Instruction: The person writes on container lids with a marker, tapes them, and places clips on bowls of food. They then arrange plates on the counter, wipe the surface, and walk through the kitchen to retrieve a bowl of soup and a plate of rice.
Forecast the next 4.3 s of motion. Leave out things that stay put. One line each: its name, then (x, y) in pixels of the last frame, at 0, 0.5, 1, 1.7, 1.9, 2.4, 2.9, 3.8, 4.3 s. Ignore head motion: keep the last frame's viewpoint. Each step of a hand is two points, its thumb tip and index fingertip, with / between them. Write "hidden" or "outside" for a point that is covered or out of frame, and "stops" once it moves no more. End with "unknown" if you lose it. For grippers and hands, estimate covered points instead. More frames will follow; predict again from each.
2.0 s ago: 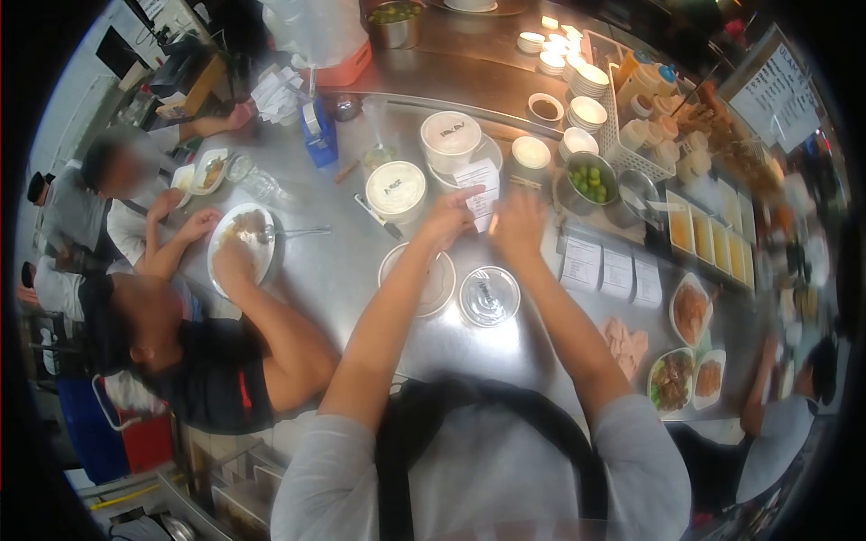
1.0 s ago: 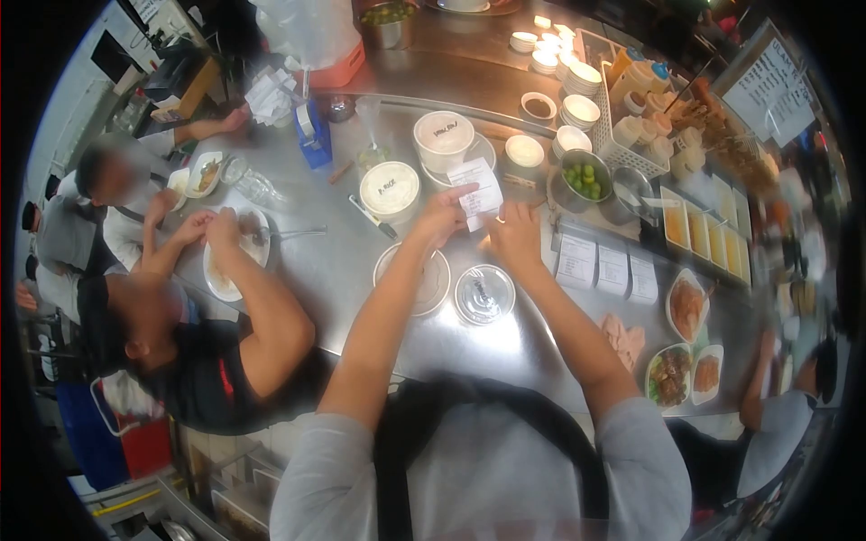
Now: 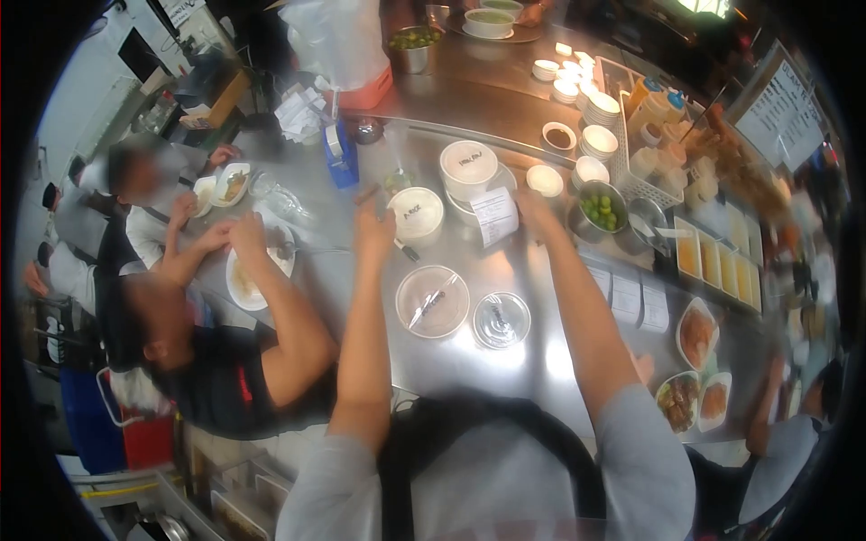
short white tub with labeled cream lid: (414, 215) (417, 211) (430, 99) (467, 62) (474, 58) hidden hidden (468, 53) (468, 53)
stack of two labeled takeout containers: (472, 174) (467, 170) (485, 94) (504, 56) (511, 51) (504, 42) stops
white paper order receipt: (494, 216) (487, 218) (494, 139) (499, 86) (504, 75) stops
wide takeout tub with brownish clear lid: (432, 300) (432, 300) (432, 300) (432, 300) (432, 300) (432, 300) (431, 304) (456, 106) (454, 107)
tall takeout cup with clear lid: (501, 321) (501, 321) (501, 321) (501, 321) (501, 321) (501, 321) (500, 323) (465, 84) (460, 86)
left hand: (394, 215)/(381, 198) (405, 229)/(404, 215) (423, 113)/(422, 105) (459, 69)/(455, 69) (464, 60)/(457, 60) (462, 60)/(461, 57) (415, 318)/(409, 304) (453, 104)/(454, 99) (440, 98)/(443, 102)
right hand: (516, 193)/(514, 193) (506, 200)/(502, 183) (514, 122)/(515, 112) (520, 76)/(522, 74) (524, 68)/(523, 67) (517, 82)/(516, 80) (516, 328)/(520, 301) (483, 81)/(477, 74) (386, 202)/(393, 173)

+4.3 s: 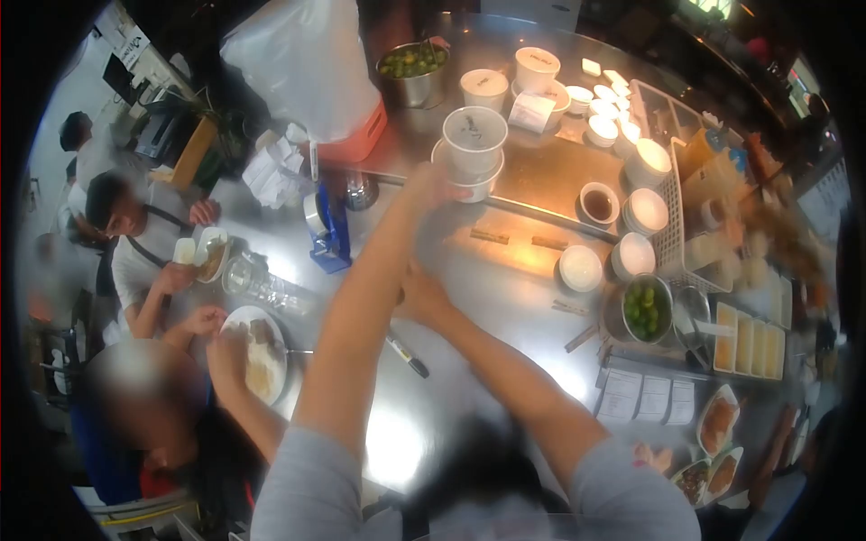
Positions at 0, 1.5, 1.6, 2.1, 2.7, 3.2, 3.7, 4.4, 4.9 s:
wide takeout tub with brownish clear lid: (468, 170) (476, 93) stops
tall takeout cup with clear lid: (475, 137) (486, 63) stops
small white dish of dark sauce: (598, 204) (598, 204) (598, 204) (598, 204) (598, 204) (598, 204) (598, 204) (598, 204) (610, 175)
left hand: (449, 159)/(453, 159) (469, 159)/(470, 150) (495, 195)/(487, 186) (516, 335)/(519, 310) (380, 180)/(354, 164) (369, 268)/(362, 259) (547, 267)/(553, 260) (600, 300)/(594, 251) (619, 195)/(614, 150)
right hand: (385, 310)/(392, 265) (469, 306)/(462, 308) (446, 418)/(440, 416) (513, 478)/(507, 475) (535, 483)/(534, 479) (534, 483)/(533, 479) (533, 483)/(533, 480) (565, 490)/(565, 486) (562, 475)/(560, 469)

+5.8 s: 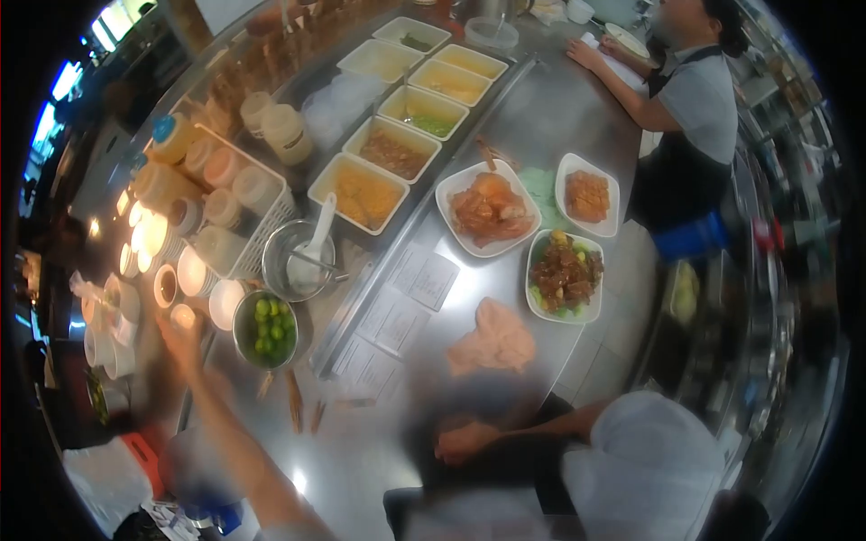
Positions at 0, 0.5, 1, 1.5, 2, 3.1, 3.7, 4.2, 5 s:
square white bowl of meat and lettuce: (564, 276) (564, 276) (564, 276) (564, 276) (564, 276) (471, 451) (450, 467) stops
pink wiping cloth: (492, 339) (492, 339) (492, 339) (492, 339) (492, 339) (492, 339) (485, 364) (495, 355) (498, 377)
left hand: (198, 317)/(162, 305) (298, 414)/(262, 415) (440, 463)/(413, 456) (440, 467)/(417, 462) (440, 471)/(417, 467) (417, 517)/(413, 474) (538, 374)/(529, 356) (386, 482)/(393, 473) (396, 445)/(393, 439)
right hand: (450, 461)/(441, 455) (451, 462)/(446, 458) (450, 463)/(449, 463) (518, 452)/(513, 454) (612, 334)/(602, 314) (518, 427)/(497, 424) (550, 339)/(544, 337) (494, 401)/(490, 399) (445, 426)/(438, 422)

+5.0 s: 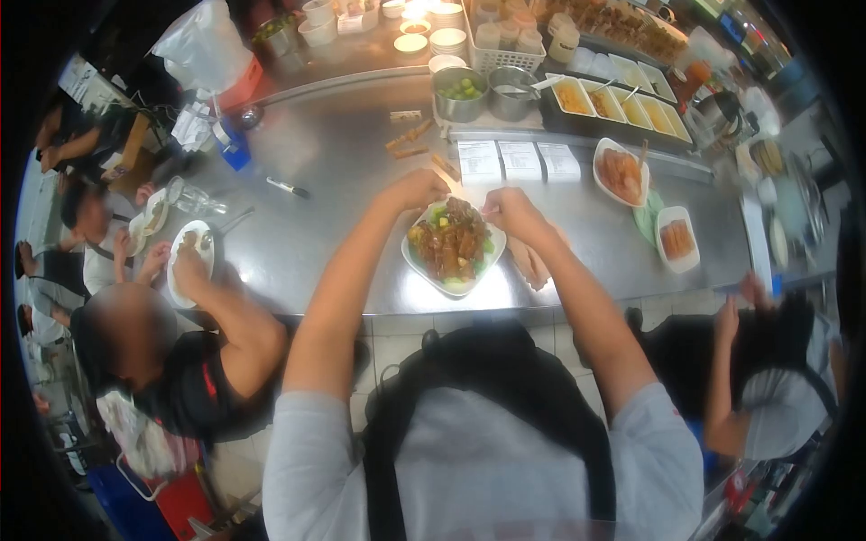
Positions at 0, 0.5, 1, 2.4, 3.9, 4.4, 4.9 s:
wooden clothespin: hidden hidden hidden hidden (478, 168) (440, 177) (404, 188)
square white bowl of meat and lettuce: (453, 245) (467, 256) (469, 248) (444, 231) (444, 231) (445, 232) (435, 233)
pink wiping cloth: (533, 260) (538, 259) (537, 260) (565, 243) stops
left hand: (443, 199)/(442, 200) (418, 238)/(418, 239) (455, 201)/(458, 201) (540, 257)/(538, 236) (384, 260)/(386, 254) (402, 255)/(409, 249) (357, 264)/(355, 258)
right hand: (489, 215)/(488, 210) (530, 228)/(530, 227) (505, 218)/(507, 209) (593, 177)/(592, 170) (493, 161)/(486, 142) (434, 153)/(436, 150) (484, 109)/(481, 111)

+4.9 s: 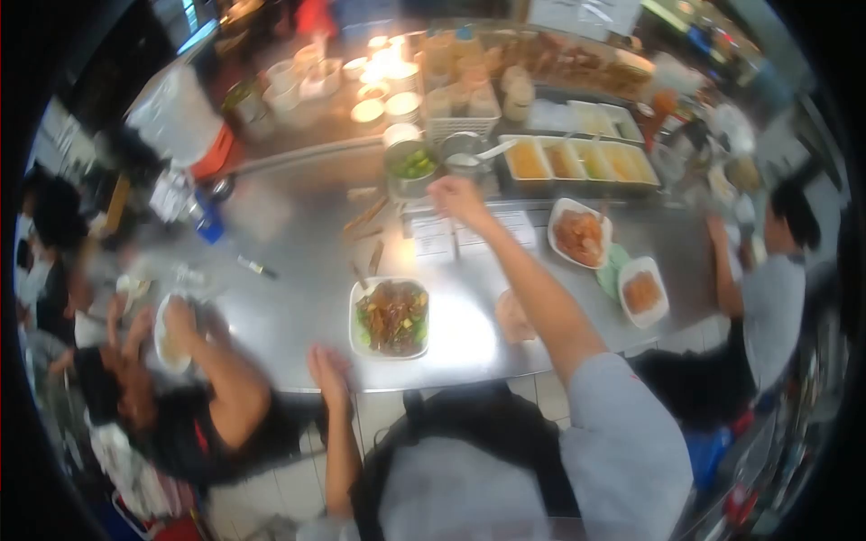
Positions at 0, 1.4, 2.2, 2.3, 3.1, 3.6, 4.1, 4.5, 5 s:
square white bowl of fried tofu: hidden hidden hidden hidden hidden (255, 351) (255, 351) (255, 351) (303, 306)
left hand: (320, 348)/(320, 339) (326, 343)/(319, 344) (325, 347)/(322, 347) (326, 345)/(323, 346) (324, 344)/(322, 344) (323, 345)/(325, 344) (330, 354)/(334, 350) (259, 343)/(263, 338) (241, 332)/(232, 314)
right hand: (429, 192)/(427, 193) (578, 51)/(581, 47) (583, 42)/(585, 41) (583, 42)/(585, 40) (575, 53)/(579, 47) (776, 236)/(745, 260) outside (673, 494)/(655, 487) (546, 311)/(544, 310)

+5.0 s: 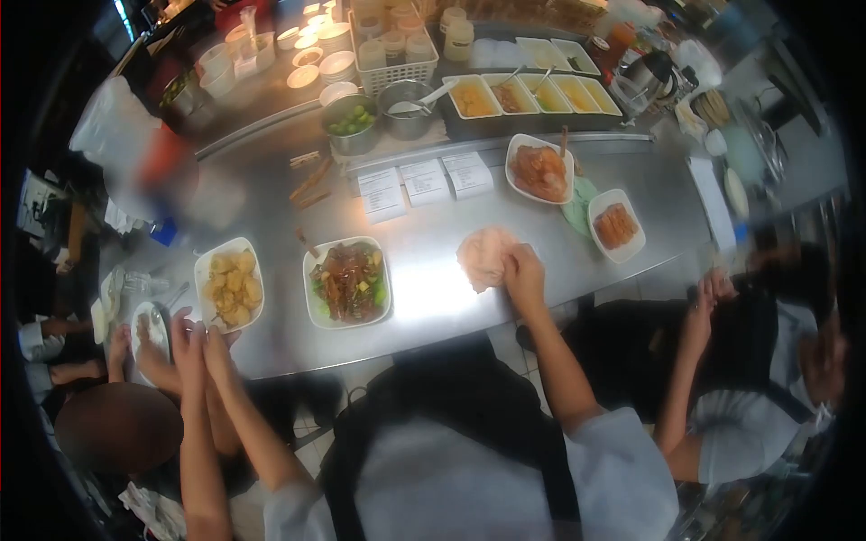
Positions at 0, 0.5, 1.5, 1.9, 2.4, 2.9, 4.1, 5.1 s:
pink wiping cloth: (487, 257) (534, 255) (525, 248) (502, 242) (518, 247) (517, 240) (527, 298) (517, 353)
square white bowl of fried tofu: (231, 285) (238, 303) (499, 302) (495, 301) (495, 296) (498, 279) (479, 262) (478, 246)
left hand: (201, 329)/(190, 312) (238, 325)/(219, 290) (453, 295)/(458, 289) (451, 296)/(457, 288) (451, 298)/(452, 288) (460, 244)/(457, 236) (455, 288)/(455, 272) (499, 358)/(483, 359)
right hand: (513, 253)/(511, 253) (569, 247)/(567, 245) (522, 228)/(521, 227) (504, 247)/(502, 238) (521, 250)/(520, 242) (516, 236)/(515, 229) (527, 284)/(524, 288) (535, 344)/(532, 342)

